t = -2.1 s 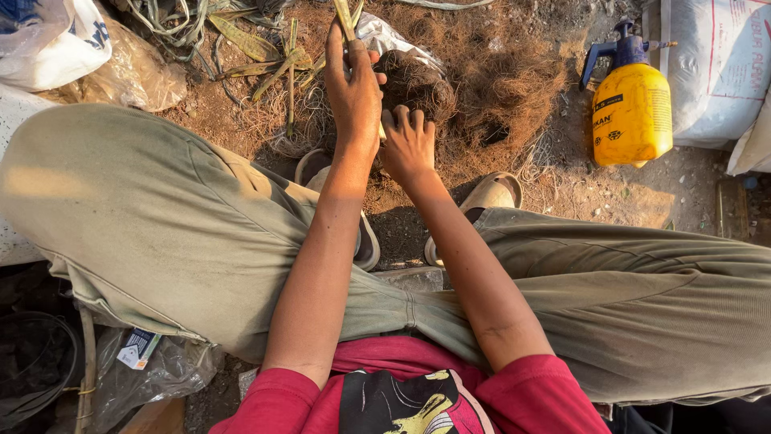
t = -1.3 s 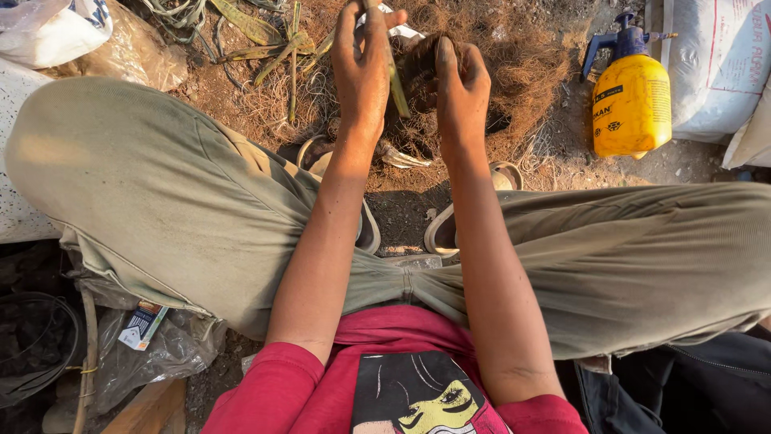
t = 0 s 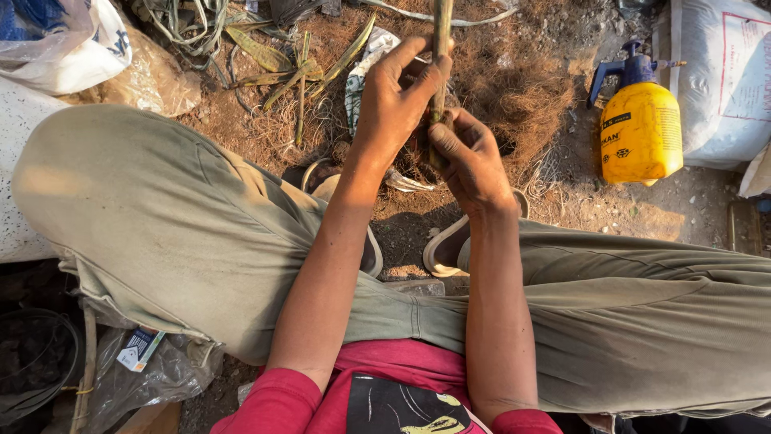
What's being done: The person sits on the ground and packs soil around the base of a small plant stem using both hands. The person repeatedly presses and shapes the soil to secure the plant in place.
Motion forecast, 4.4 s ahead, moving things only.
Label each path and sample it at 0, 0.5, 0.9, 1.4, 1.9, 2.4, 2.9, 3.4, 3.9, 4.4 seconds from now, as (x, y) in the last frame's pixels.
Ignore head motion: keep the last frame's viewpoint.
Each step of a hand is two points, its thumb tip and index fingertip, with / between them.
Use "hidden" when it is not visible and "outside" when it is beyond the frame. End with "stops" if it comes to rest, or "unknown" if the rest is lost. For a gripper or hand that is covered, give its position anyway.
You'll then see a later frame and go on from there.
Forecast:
green plant stem with soil-packed base: (441, 60) (472, 67) (458, 55) (503, 56) (509, 59) (509, 66) (474, 56) (487, 66) (473, 63) (492, 65)
left hand: (448, 62)/(450, 45) (465, 95)/(466, 86) (440, 55)/(447, 49) (417, 41)/(429, 37) (418, 45)/(429, 42) (435, 56)/(456, 64) (416, 71)/(432, 123) (435, 84)/(437, 136) (436, 85)/(436, 139) (464, 98)/(456, 107)
right hand: (436, 128)/(433, 121) (459, 115)/(442, 144) (440, 123)/(431, 133) (500, 99)/(465, 133) (476, 98)/(462, 98) (482, 98)/(457, 89) (454, 103)/(451, 71) (466, 103)/(462, 101) (454, 108)/(444, 106) (466, 112)/(459, 95)

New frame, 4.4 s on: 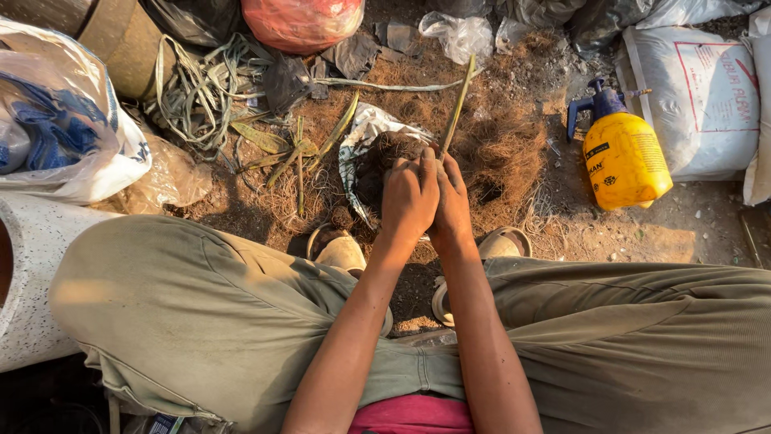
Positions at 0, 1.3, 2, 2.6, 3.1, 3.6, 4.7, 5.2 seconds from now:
green plant stem with soil-packed base: (454, 123) (451, 136) (457, 144) (455, 131) (442, 132) (452, 125) (434, 121) (437, 123)
left hand: (433, 155)/(431, 161) (419, 163)/(430, 168) (410, 158)/(427, 165) (402, 155)/(419, 160) (407, 158)/(426, 162) (392, 151)/(413, 157) (400, 151)/(421, 154) (401, 154)/(421, 158)
right hand: (439, 165)/(431, 150) (442, 162)/(416, 180) (436, 162)/(417, 165) (430, 169)/(417, 168) (433, 166)/(408, 174) (426, 161)/(419, 166) (432, 161)/(412, 179) (436, 158)/(418, 173)

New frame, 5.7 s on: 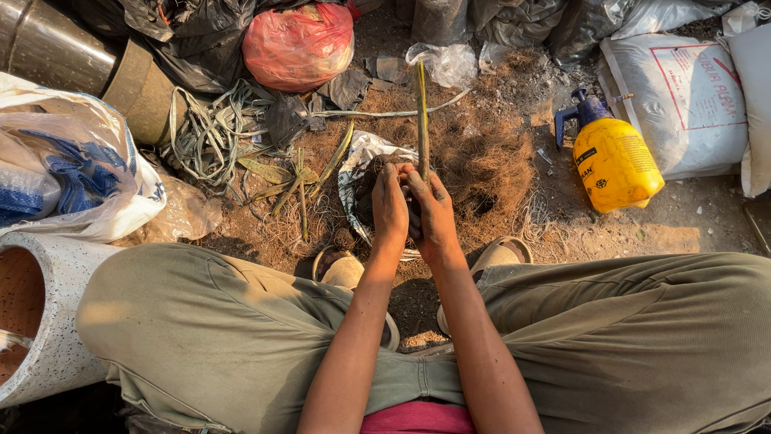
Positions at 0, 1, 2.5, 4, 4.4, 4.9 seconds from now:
green plant stem with soil-packed base: (424, 135) (428, 138) (437, 138) (429, 133) (435, 139) (453, 135)
right hand: (416, 174)/(406, 178) (426, 171)/(417, 199) (434, 173)/(414, 183) (423, 170)/(405, 175) (428, 169)/(408, 186) (427, 170)/(419, 178)

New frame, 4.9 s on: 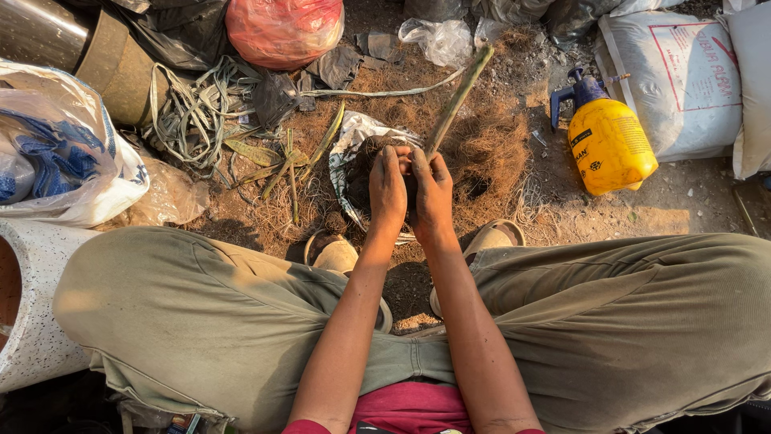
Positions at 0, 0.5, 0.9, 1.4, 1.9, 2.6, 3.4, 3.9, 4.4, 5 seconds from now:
green plant stem with soil-packed base: (448, 118) (448, 120) (457, 119) (432, 116) (436, 118) (418, 116) (397, 116) (379, 114) (372, 116) (370, 108)
left hand: (388, 149)/(408, 153) (386, 147)/(407, 150) (388, 147)/(408, 151) (382, 146)/(403, 149) (384, 147)/(405, 151) (400, 147)/(407, 159) (403, 148)/(392, 168) (385, 147)/(384, 158) (380, 147)/(380, 158) (364, 138)/(375, 142)
right hand: (421, 155)/(413, 163) (420, 157)/(410, 158) (436, 150)/(416, 167) (417, 153)/(405, 156) (431, 150)/(414, 171) (424, 155)/(391, 159) (406, 175)/(429, 153) (404, 174)/(421, 176) (408, 157)/(416, 164) (401, 153)/(401, 145)

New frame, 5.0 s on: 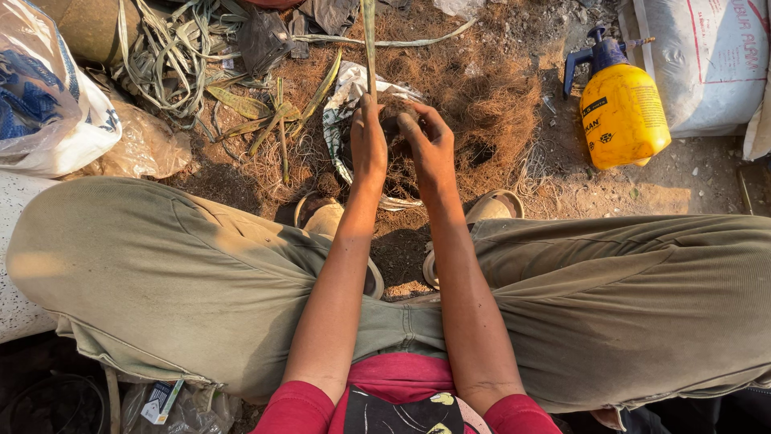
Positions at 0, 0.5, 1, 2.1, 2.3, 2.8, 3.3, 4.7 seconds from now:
green plant stem with soil-packed base: (371, 66) (379, 66) (436, 74) (443, 86) (437, 84) (432, 85) (451, 91) (468, 84)
left hand: (364, 99)/(374, 105) (376, 100)/(391, 102) (399, 114)/(405, 98) (397, 110)/(411, 112) (393, 108)/(405, 109) (395, 110)/(403, 108) (384, 110)/(403, 110) (380, 109)/(402, 108)
right hand: (404, 118)/(403, 109) (393, 125)/(419, 112) (410, 115)/(413, 123) (408, 121)/(409, 115) (410, 123)/(411, 117) (419, 117)/(401, 124) (421, 120)/(413, 117) (427, 115)/(419, 108)

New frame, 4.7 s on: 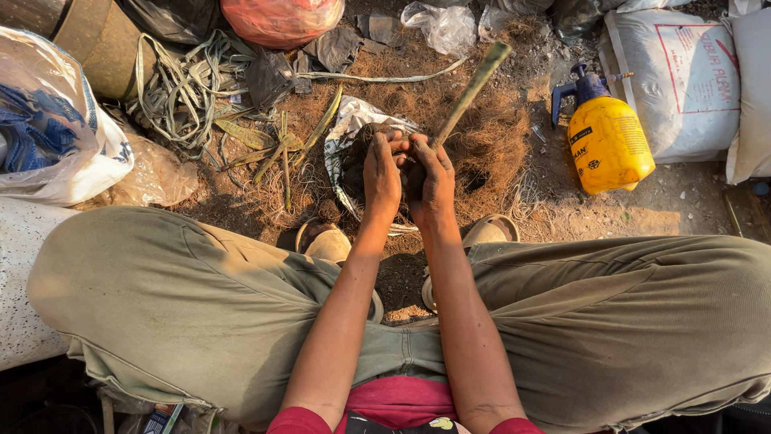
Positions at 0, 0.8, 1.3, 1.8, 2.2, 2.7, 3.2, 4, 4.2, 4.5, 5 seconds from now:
green plant stem with soil-packed base: (459, 113) (444, 113) (433, 114) (425, 133) (427, 128) (444, 124) (421, 121) (434, 121) (433, 120) (440, 123) (434, 120)
left hand: (377, 137)/(398, 135) (385, 136)/(404, 137) (391, 138)/(407, 141) (412, 152)/(413, 161) (406, 146)/(411, 150) (406, 146)/(408, 147) (400, 144)/(409, 153) (398, 144)/(406, 153) (394, 143)/(404, 152) stops
right hand: (421, 142)/(414, 136) (422, 139)/(415, 146) (410, 149)/(408, 152) (424, 161)/(405, 168) (421, 152)/(405, 159) (418, 154)/(412, 150) (418, 151)/(403, 156) (426, 148)/(407, 164) (414, 150)/(405, 153) (415, 149)/(410, 150) (410, 153)/(404, 152)

